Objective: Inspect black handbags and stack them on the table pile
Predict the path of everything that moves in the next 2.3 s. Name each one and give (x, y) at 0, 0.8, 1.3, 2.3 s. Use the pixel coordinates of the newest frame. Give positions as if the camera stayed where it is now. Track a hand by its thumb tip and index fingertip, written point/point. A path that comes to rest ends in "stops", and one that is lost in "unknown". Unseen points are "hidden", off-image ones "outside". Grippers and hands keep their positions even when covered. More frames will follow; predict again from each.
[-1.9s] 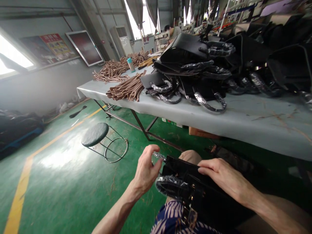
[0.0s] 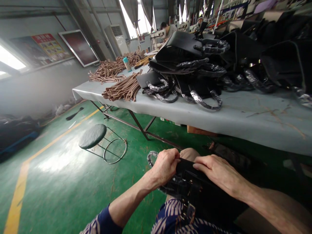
left hand: (177, 161)/(179, 162) (176, 170)/(175, 161) (175, 164)/(178, 164) (180, 165)/(181, 169)
right hand: (194, 163)/(196, 173) (186, 162)/(186, 172) (185, 164)/(185, 172) (201, 167)/(212, 180)

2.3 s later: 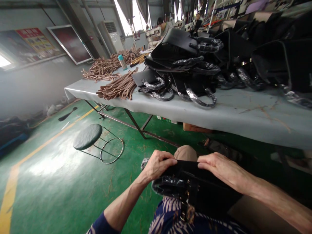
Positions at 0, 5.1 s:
black handbag with wrapped handles: (197, 190) outside

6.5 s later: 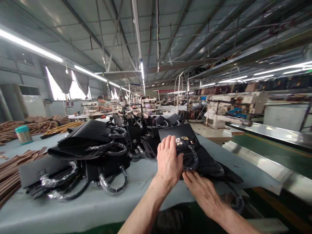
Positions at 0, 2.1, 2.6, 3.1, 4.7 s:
black handbag with gold clasp: (188, 150) outside outside outside outside
black handbag with tan lining: (219, 171) (157, 177) stops
left hand: (181, 155)/(178, 140) outside outside outside outside

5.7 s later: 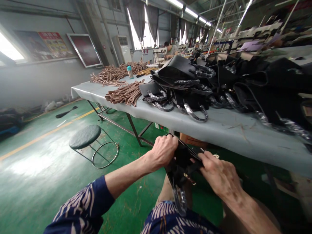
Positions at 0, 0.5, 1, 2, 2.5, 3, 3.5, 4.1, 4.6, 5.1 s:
black handbag with gold clasp: (184, 166) (192, 166) (196, 168) (193, 185) (190, 186) (185, 180) stops
left hand: (169, 147)/(173, 145) (190, 156)/(180, 138) (186, 155)/(184, 141) (187, 161)/(187, 158) unknown
right hand: (202, 162)/(198, 158) (210, 161)/(211, 163) (216, 166)/(218, 167) (213, 181)/(214, 188) (210, 187)/(207, 188) (211, 180)/(199, 169) (198, 162)/(193, 160) (197, 159)/(196, 166) stops

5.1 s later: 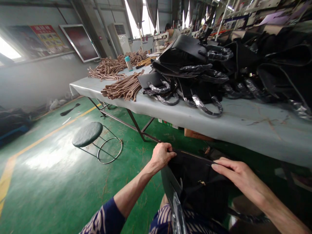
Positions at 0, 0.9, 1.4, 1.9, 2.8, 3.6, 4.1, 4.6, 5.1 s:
black handbag with gold clasp: (194, 186) (194, 185) (195, 183) (195, 184) (194, 186) (206, 190) (223, 192) (226, 206) (212, 204)
left hand: (175, 155)/(170, 156) (176, 154)/(180, 152) (177, 156)/(180, 153) (178, 158)/(181, 156) (182, 158)/(184, 157) (190, 165)/(174, 136) (186, 171)/(192, 152) (197, 166)/(192, 155) (181, 170)/(187, 147)
right hand: (212, 165)/(207, 167) (213, 166)/(208, 167) (204, 162)/(201, 164) (201, 164)/(201, 168) (195, 159)/(193, 164) (193, 151)/(198, 160) (213, 154)/(219, 162) (212, 164)/(215, 169) (212, 169)/(217, 179)

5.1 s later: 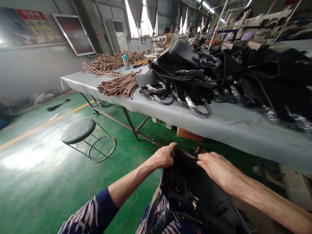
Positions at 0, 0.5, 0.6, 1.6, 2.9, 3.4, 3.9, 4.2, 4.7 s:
black handbag with gold clasp: (197, 192) (198, 190) (198, 189) (202, 191) (191, 192) (193, 193) (188, 193) stops
left hand: (172, 164)/(178, 144) (179, 158)/(181, 155) (179, 158)/(181, 155) (185, 162)/(185, 159) (190, 168)/(187, 156) (190, 169)/(188, 156) (184, 170)/(180, 158) (181, 163)/(178, 162) (177, 159)/(176, 158)
right hand: (199, 162)/(203, 171) (198, 161)/(206, 170) (198, 161)/(206, 170) (200, 160)/(210, 167) (191, 158)/(186, 161) (192, 156)/(189, 163) (186, 154)/(185, 159) (186, 155)/(185, 159) (185, 155)/(181, 157)

